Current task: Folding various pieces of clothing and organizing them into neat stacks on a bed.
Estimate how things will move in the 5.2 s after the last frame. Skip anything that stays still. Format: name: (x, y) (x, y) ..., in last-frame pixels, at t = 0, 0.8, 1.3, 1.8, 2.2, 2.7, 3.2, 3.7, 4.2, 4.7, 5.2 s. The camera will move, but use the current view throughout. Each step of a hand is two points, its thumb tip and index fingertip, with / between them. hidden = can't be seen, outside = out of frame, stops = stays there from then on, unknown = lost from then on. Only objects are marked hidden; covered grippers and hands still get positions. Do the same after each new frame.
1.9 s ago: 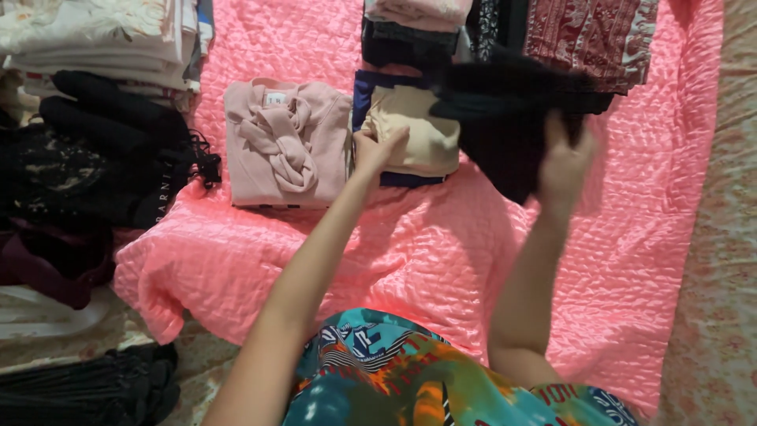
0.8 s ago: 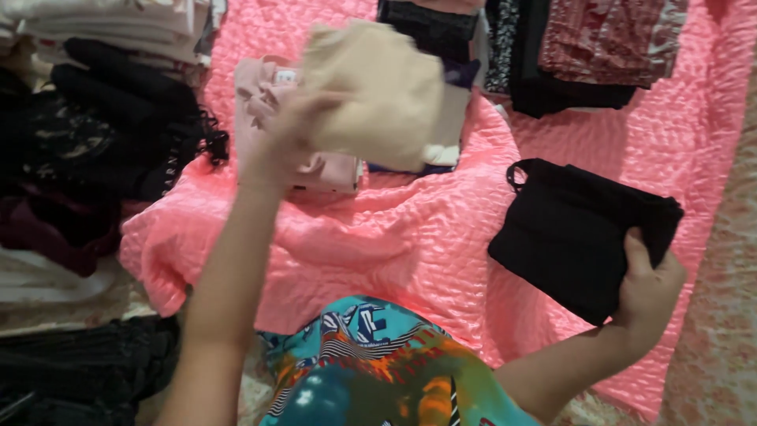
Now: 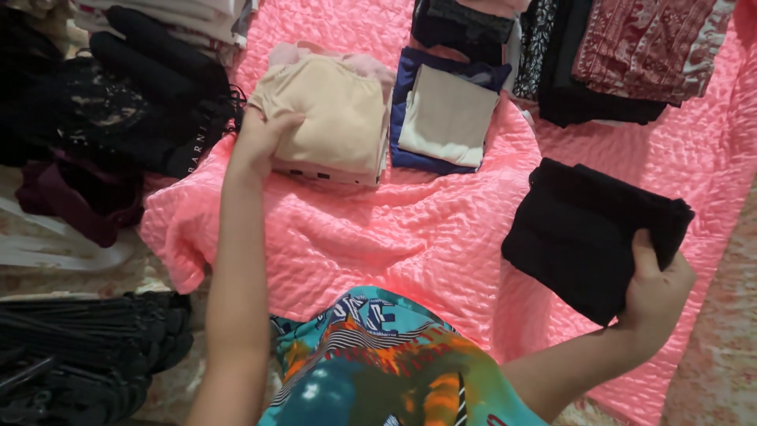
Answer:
black camisole: (591, 237) (600, 237) (600, 242) (601, 244) (591, 236) (591, 236) (589, 239) (589, 239) (570, 136) (450, 109) (442, 114)
beige top: (322, 116) (330, 108) (280, 100) stops
white folded garment: (450, 115) (450, 115) (450, 113) (458, 96) (365, 68) (339, 101) (333, 104) (331, 108) (326, 110) stops
left hand: (300, 119)/(282, 95) (378, 114)/(343, 65) (426, 123)/(402, 102) (458, 87)/(451, 74) (341, 55)/(349, 36) (309, 76)/(327, 65) (297, 84)/(299, 75) (365, 105)/(339, 64) (358, 109)/(327, 61) (423, 232)/(422, 201) (402, 157)/(418, 155)
right hand: (643, 232)/(635, 238) (653, 238)/(645, 247) (655, 241)/(647, 251) (656, 244)/(646, 249) (641, 234)/(633, 245) (637, 232)/(628, 239) (634, 236)/(627, 246) (636, 236)/(629, 246) (618, 117)/(620, 114) (441, 156)/(429, 123) (442, 164)/(437, 129)

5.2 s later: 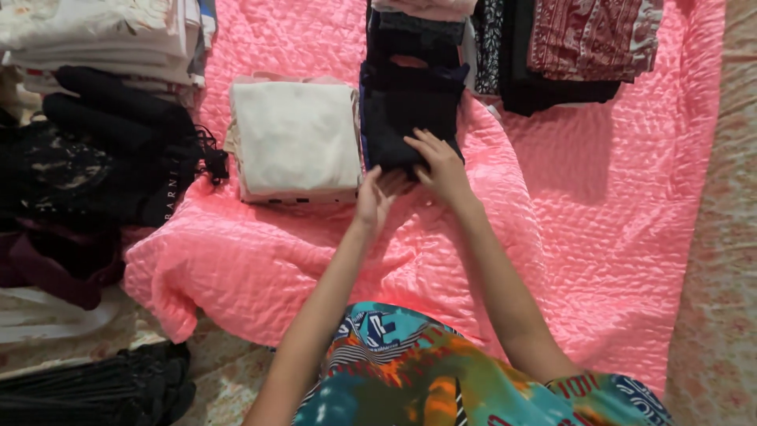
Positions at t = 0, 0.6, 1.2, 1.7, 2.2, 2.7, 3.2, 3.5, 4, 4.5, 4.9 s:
black camisole: (410, 121) (412, 123) (418, 122) (417, 149) (417, 106) (288, 104) (301, 97) (303, 108) stops
navy blue top: (364, 124) (364, 122) (373, 125) (373, 148) (322, 112) (204, 135) (214, 87) (222, 100) (210, 85) (229, 73) (229, 86)
left hand: (377, 167)/(394, 163) (391, 159)/(379, 145) (383, 169)/(389, 166) (376, 169)/(403, 153) (300, 48)/(330, 29) (233, 49)/(256, 53) (248, 59)/(273, 57) (231, 41)/(224, 24) (309, 99)/(294, 59) (287, 101)/(215, 52) (264, 112)/(265, 135)
right hand: (417, 169)/(407, 136) (433, 157)/(413, 135) (406, 184)/(404, 134) (430, 199)/(415, 153) (422, 201)/(406, 168) (307, 175)/(275, 141) (338, 168)/(300, 146) (337, 170)/(298, 148) (327, 121)/(313, 103) (340, 106)/(349, 76) (348, 117)/(347, 116)

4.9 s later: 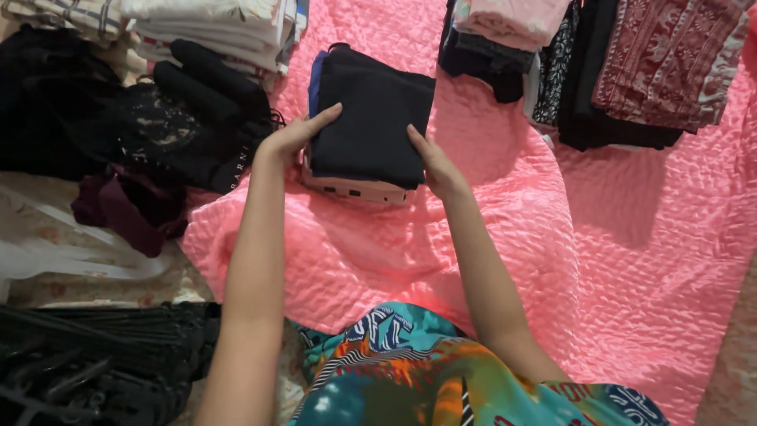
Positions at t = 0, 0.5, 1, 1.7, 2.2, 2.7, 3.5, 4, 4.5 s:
black camisole: (371, 118) (371, 117) (374, 115) outside outside outside stops
navy blue top: (316, 83) (316, 84) (319, 83) outside outside outside stops
stack of folded pink tops: (357, 189) (358, 188) (360, 188) (369, 88) (386, 22) (396, 24) stops
red elephant-print shorts: (668, 59) (668, 59) (668, 59) (668, 59) (668, 59) (668, 59) (668, 59) (726, 55) (708, 80)
left hand: (339, 111)/(330, 133) (338, 110)/(341, 126) (340, 109)/(346, 137) outside outside outside (620, 110)/(619, 93) (685, 82)/(679, 85) (643, 97)/(665, 104)
right hand: (412, 127)/(408, 128) (411, 128)/(393, 136) (415, 128)/(399, 134) (436, 12)/(415, 18) outside (458, 108)/(463, 96) (666, 141)/(670, 135) (708, 129)/(663, 128) (711, 122)/(695, 117)

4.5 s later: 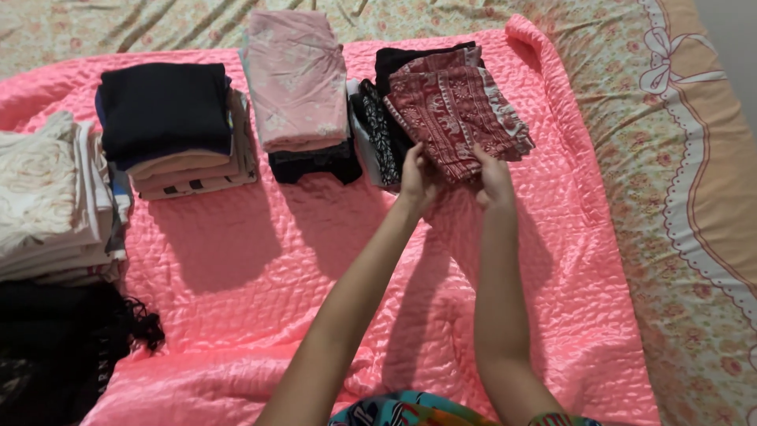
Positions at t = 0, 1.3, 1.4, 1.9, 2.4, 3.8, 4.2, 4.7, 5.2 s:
red elephant-print shorts: (455, 115) (285, 243) (275, 254) (271, 246) (274, 256) (282, 288) (286, 267) (312, 308) (272, 273)
left hand: (424, 143)/(443, 140) (245, 287)/(237, 261) (240, 292)/(229, 276) (242, 286)/(212, 284) (250, 255)/(218, 250) (239, 303)/(240, 282) (200, 309)/(202, 289) (259, 339)/(265, 324) (246, 294)/(196, 291)
right hand: (476, 142)/(467, 140) (339, 252)/(336, 237) (335, 250)/(336, 238) (320, 259)/(331, 238) (306, 234)/(323, 217) (323, 278)/(313, 261) (348, 246)/(363, 243) (351, 278)/(346, 268) (302, 245)/(308, 222)

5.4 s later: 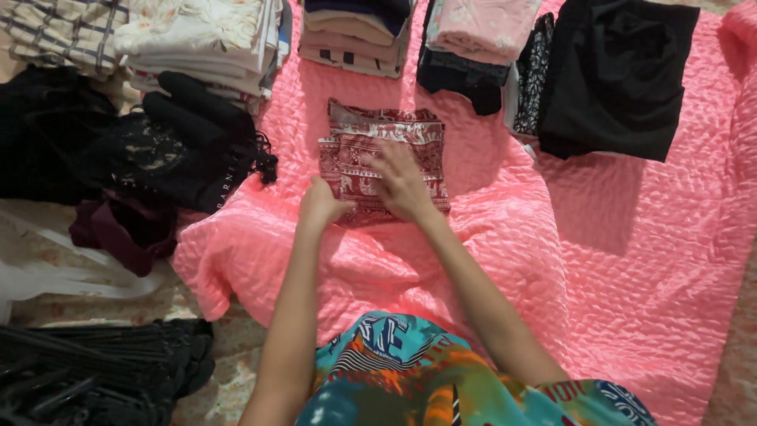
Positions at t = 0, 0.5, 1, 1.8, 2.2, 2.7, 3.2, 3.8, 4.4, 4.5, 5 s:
red elephant-print shorts: (381, 175) (389, 171) (532, 175) outside outside stops
red elephant-print shorts: (383, 118) (383, 118) (383, 118) (383, 118) (383, 118) (398, 147) (427, 146) (531, 146) outside outside outside
left hand: (352, 204)/(316, 182) (356, 192)/(347, 138) (461, 219)/(565, 195) (375, 191)/(370, 154) (361, 174)/(339, 149) (362, 161)/(353, 158) (405, 157)/(421, 104) (506, 265)/(610, 244) (400, 209)/(410, 165) (404, 216)/(412, 171) outside
right hand: (371, 179)/(362, 154) (370, 180)/(362, 153) (475, 211)/(517, 189) outside (465, 106)/(484, 88) (426, 168)/(431, 165) (413, 191)/(434, 169) (487, 147)/(507, 132) outside outside (496, 6)/outside

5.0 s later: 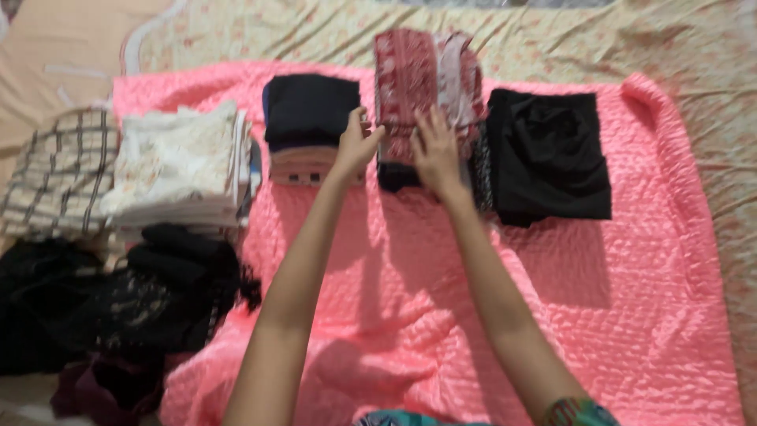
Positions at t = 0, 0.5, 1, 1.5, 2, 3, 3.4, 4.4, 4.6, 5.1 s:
red elephant-print shorts: (427, 89) (432, 84) (434, 82) (458, 58) (438, 97) (427, 121) stops
black folded garment: (549, 155) (549, 155) (549, 155) (549, 155) (549, 155) (550, 157) (492, 258) (365, 282) (363, 279) (345, 281)
left hand: (381, 126)/(366, 107) (399, 80)/(366, 54) (407, 69)/(388, 50) (434, 50)/outside (407, 104)/(397, 66) (440, 264)/(444, 253) (432, 224)/(466, 216) (331, 259)/(322, 258) (318, 245)/(311, 248) (359, 307)/(340, 282)
right hand: (411, 138)/(418, 110) (412, 158)/(417, 133) (413, 156)/(417, 137) (489, 123)/(480, 111) (467, 147)/(472, 135) (519, 215)/(521, 220) (466, 313)/(470, 311) (396, 326)/(400, 328) (398, 326)/(401, 331) (359, 271)/(358, 248)

